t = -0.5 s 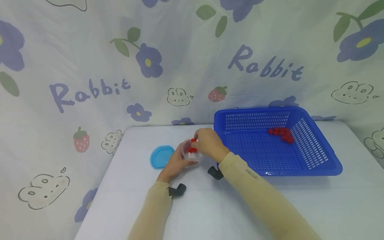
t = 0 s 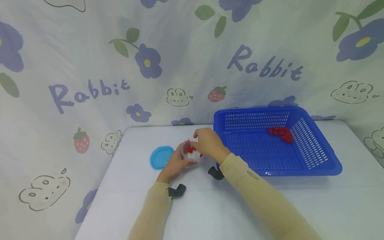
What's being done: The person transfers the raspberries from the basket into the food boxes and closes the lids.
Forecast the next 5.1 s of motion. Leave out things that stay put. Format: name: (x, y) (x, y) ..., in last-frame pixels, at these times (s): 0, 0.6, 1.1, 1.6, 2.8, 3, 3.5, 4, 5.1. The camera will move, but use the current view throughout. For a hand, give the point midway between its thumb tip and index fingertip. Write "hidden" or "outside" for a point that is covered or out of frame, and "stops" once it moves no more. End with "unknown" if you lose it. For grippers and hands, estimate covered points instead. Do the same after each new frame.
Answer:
red raspberry: (271, 131) (271, 131) (271, 131) hidden hidden hidden hidden (269, 133) (261, 123)
right hand: (186, 141) (193, 135) (207, 129) (231, 123) (266, 129) (265, 128) (266, 131) (266, 133) (255, 125)

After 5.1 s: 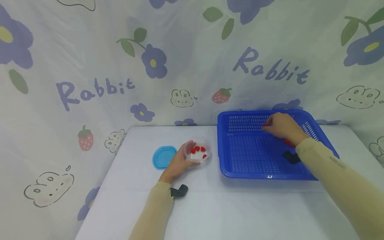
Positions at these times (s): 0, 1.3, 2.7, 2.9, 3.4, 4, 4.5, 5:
red raspberry: (266, 126) (227, 127) (196, 139) (195, 138) hidden hidden (204, 151) (204, 151)
right hand: (260, 128) (219, 131) (189, 142) (188, 142) (190, 146) (186, 147) (188, 140) (204, 129)

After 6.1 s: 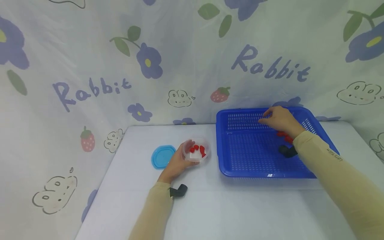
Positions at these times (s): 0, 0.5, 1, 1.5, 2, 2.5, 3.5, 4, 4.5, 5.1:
red raspberry: (280, 134) (280, 134) hidden hidden hidden (276, 135) (266, 126) (258, 129) (235, 139) (208, 146)
right hand: (255, 119) (269, 126) (273, 132) (275, 131) (274, 132) (273, 134) (261, 126) (250, 132) (228, 142) (200, 148)

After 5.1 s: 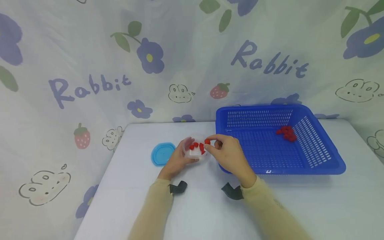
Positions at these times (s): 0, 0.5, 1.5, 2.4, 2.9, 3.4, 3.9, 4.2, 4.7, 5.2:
red raspberry: (208, 141) (199, 141) (196, 144) hidden hidden hidden hidden hidden hidden hidden
right hand: (200, 143) (191, 143) (189, 144) (204, 136) (229, 124) (254, 116) (270, 116) (275, 124) (275, 133) (276, 131)

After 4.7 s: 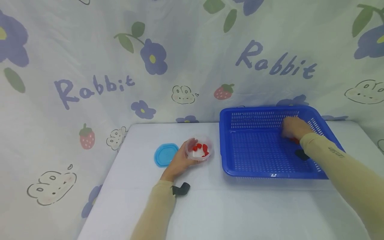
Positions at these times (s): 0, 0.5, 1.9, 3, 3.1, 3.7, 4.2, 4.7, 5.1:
red raspberry: hidden hidden (272, 125) (236, 133) (232, 133) (218, 135) (209, 137) (205, 138) (206, 140)
right hand: (281, 135) (282, 133) (267, 128) (231, 136) (227, 137) (212, 139) (204, 140) (200, 141) (199, 142)

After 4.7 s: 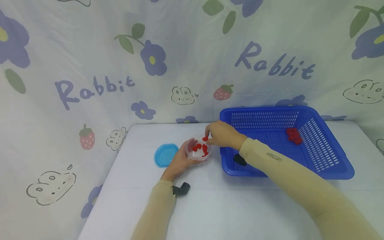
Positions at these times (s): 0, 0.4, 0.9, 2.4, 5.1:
red raspberry: (205, 139) (206, 140) (207, 150) stops
right hand: (200, 142) (199, 142) (200, 140) (259, 121) unknown

